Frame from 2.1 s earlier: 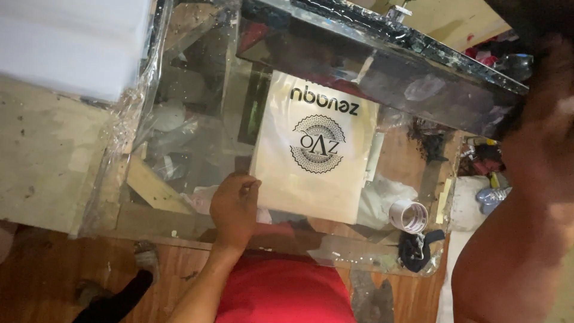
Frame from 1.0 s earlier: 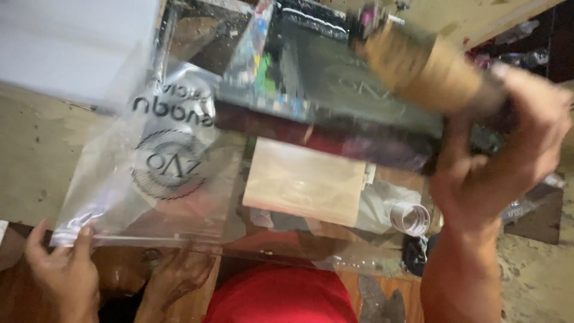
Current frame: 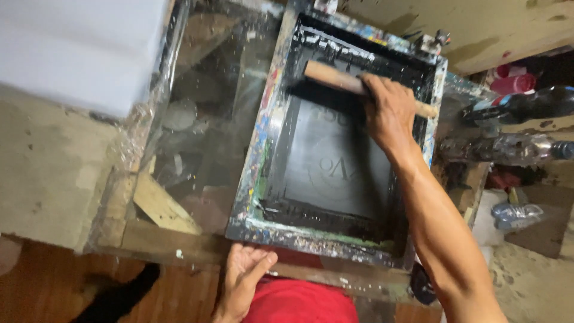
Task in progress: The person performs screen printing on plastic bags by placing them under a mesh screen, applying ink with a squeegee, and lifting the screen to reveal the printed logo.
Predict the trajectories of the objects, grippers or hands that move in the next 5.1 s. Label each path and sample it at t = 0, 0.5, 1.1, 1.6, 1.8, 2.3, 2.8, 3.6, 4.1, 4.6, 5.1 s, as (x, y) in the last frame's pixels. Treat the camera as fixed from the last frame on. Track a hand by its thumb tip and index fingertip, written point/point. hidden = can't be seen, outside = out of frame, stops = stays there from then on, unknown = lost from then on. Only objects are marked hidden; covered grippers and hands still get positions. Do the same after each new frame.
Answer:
paint-spattered screen printing frame: (339, 144) (339, 144) (339, 144) (336, 143) (362, 143) (397, 98) (408, 88) (389, 131) (357, 146) (348, 145) (348, 145)
wooden squeegee: (363, 92) (337, 217) (357, 110) (366, 186) (425, 231) outside outside (491, 193) (370, 222) (358, 191) (372, 80)
clear plastic bag: hidden hidden hidden hidden hidden (339, 184) (333, 188) (176, 169) (107, 248) hidden hidden
left hand: (272, 255)/(253, 254) (264, 243)/(253, 246) (266, 254)/(253, 272) (277, 270)/(249, 269) (301, 280)/(283, 246) (272, 215)/(265, 204) (282, 223)/(276, 214) (130, 241)/(76, 238) (285, 258)/(262, 259) (285, 252)/(262, 252) (283, 255)/(255, 275)
right hand: (363, 99)/(360, 82) (336, 221)/(336, 199) (349, 124)/(353, 90) (382, 190)/(378, 166) (445, 246)/(476, 218) (570, 151)/outside (558, 150)/outside (526, 224)/(561, 210) (371, 232)/(372, 204) (347, 195)/(350, 174) (365, 98)/(371, 65)

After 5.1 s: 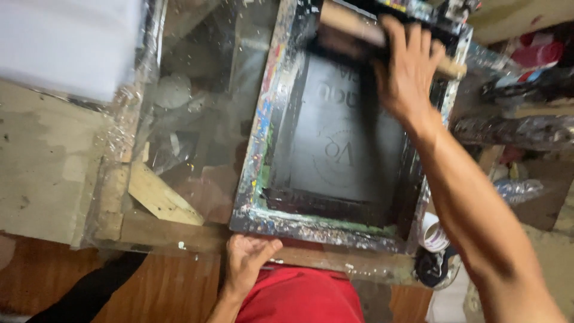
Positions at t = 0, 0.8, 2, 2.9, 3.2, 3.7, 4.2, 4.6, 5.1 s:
paint-spattered screen printing frame: (350, 126) (420, 78) (401, 126) (349, 125) (349, 125) (349, 125) (349, 125) (355, 132) (413, 100)
wooden squeegee: (386, 45) outside (496, 221) (397, 28) (363, 149) (349, 202) (388, 63) (388, 200) outside
clear plastic bag: hidden (350, 162) (183, 190) hidden hidden hidden hidden hidden hidden
clear plastic bag: hidden hidden (349, 257) hidden hidden hidden hidden hidden (348, 173)
left hand: (280, 241)/(250, 262) (278, 202)/(258, 176) (109, 245)/(61, 251) (284, 251)/(262, 239) (282, 248)/(261, 242) (273, 235)/(256, 241) (274, 246)/(250, 271) (291, 276)/(274, 260) (290, 219)/(266, 190)
right hand: (375, 68)/(386, 26) outside (559, 252)/outside (394, 44)/(391, 16) (367, 149)/(357, 135) (339, 204)/(338, 184) (371, 82)/(381, 41) (404, 205)/(406, 180) outside

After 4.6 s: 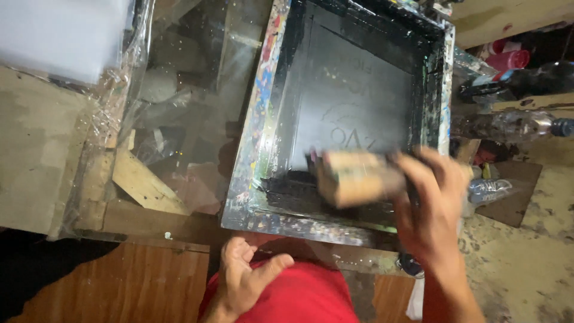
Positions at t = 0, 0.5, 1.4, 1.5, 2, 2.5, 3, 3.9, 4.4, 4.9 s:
paint-spattered screen printing frame: (348, 117) (403, 85) (423, 75) (431, 87) (449, 121) (372, 123) (354, 122) (354, 122) (354, 122) (379, 130)
wooden squeegee: (381, 178) outside outside outside outside (404, 196) (399, 18) (354, 192) (391, 61) (431, 217)
clear plastic bag: hidden (341, 159) (344, 153) (330, 156) (145, 128) (126, 176) (126, 176) hidden hidden hidden
left hand: (286, 259)/(268, 246) (284, 204)/(261, 176) (281, 199)/(282, 191) (258, 199)/(248, 186) (74, 219)/(35, 210) (287, 261)/(259, 237) (281, 238)/(256, 237) (277, 231)/(260, 241) (278, 239)/(252, 262) (324, 286)/(299, 250)
right hand: (396, 182)/(398, 158) outside outside outside outside (417, 212)/(417, 187) (393, 29)/(395, 2) (344, 197)/(342, 177) (369, 79)/(382, 44) (457, 234)/(466, 199)

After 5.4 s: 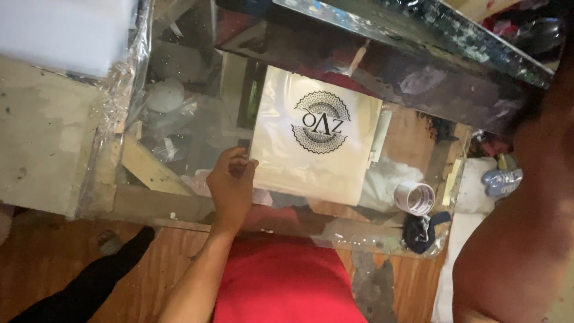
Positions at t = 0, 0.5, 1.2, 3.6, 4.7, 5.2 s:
paint-spattered screen printing frame: (351, 63) (374, 48) (364, 76) (396, 53) (366, 50) (347, 77)
wooden squeegee: (452, 86) (546, 10) (466, 55) hidden (554, 15) (396, 135)
clear plastic bag: (317, 128) (311, 129) (170, 134) hidden hidden hidden
clear plastic bag: hidden hidden (319, 160) (320, 124) (233, 117) (142, 112)
left hand: (254, 163)/(246, 152) (270, 167)/(259, 153) (105, 208)/(74, 201) (268, 174)/(250, 152) (166, 179)/(145, 161) (174, 201)/(123, 185)

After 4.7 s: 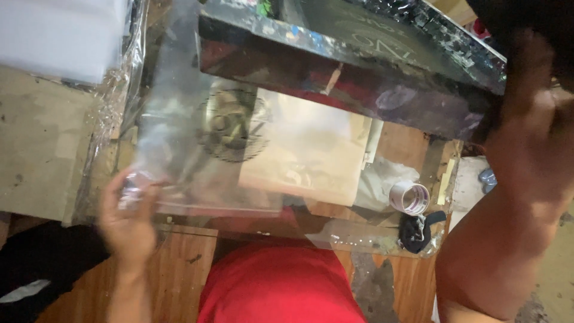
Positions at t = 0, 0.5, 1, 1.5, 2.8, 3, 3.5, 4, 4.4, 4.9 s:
paint-spattered screen printing frame: (354, 58) (335, 86) (331, 104) (326, 104) (376, 25) (385, 9) (401, 15) (406, 15) (379, 75) (334, 83)
wooden squeegee: (529, 27) (379, 146) (331, 168) (341, 101) (564, 9) outside outside outside (420, 139) (375, 40)
clear plastic bag: (224, 126) (131, 124) (141, 122) (141, 122) hidden hidden hidden hidden hidden hidden
clear plastic bag: (307, 139) (307, 139) hidden hidden (319, 120) (320, 119) (328, 124) (214, 117) (165, 147) (76, 235)
left hand: (156, 190)/(134, 173) (164, 213)/(112, 198) (263, 215)/(243, 216) (262, 221)/(252, 214) (263, 163)/(248, 144) (259, 157)/(259, 152) (286, 175)/(282, 167) (164, 174)/(137, 158) (258, 214)/(216, 177) (280, 207)/(261, 205)
right hand: (537, 42)/(509, 45) (404, 163)/(421, 138) (325, 177)/(323, 151) (331, 111)/(338, 80) (552, 54)/(540, 8) (550, 21)/outside outside outside (448, 160)/(457, 137) (377, 47)/(372, 25)

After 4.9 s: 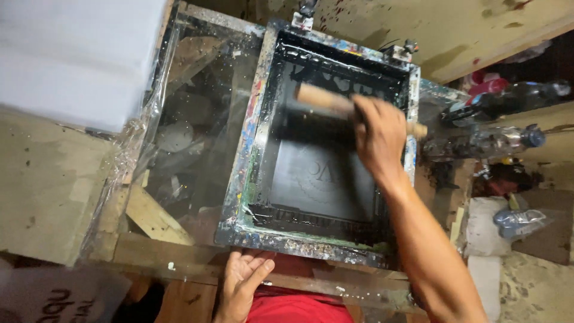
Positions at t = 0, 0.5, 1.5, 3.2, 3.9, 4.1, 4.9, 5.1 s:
paint-spattered screen printing frame: (325, 148) (325, 148) (325, 148) (374, 116) (368, 139) (358, 155) (332, 155) (332, 155)
wooden squeegee: (357, 112) (329, 164) (345, 114) (527, 103) (532, 140) (429, 203) (336, 221) (339, 201)
clear plastic bag: hidden hidden hidden (316, 190) (211, 179) (168, 180) outside outside
left hand: (268, 263)/(249, 260) (262, 257)/(239, 262) (261, 266)/(247, 281) (268, 234)/(260, 223) (143, 245)/(121, 224) (117, 266)/(43, 267) (268, 262)/(246, 267) (267, 265)/(248, 267)
right hand: (359, 119)/(354, 99) (329, 158)/(322, 152) (335, 128)/(333, 99) (518, 145)/(538, 109) (527, 159)/(528, 162) (477, 225)/(497, 214) (328, 228)/(329, 205) (330, 205)/(331, 183)

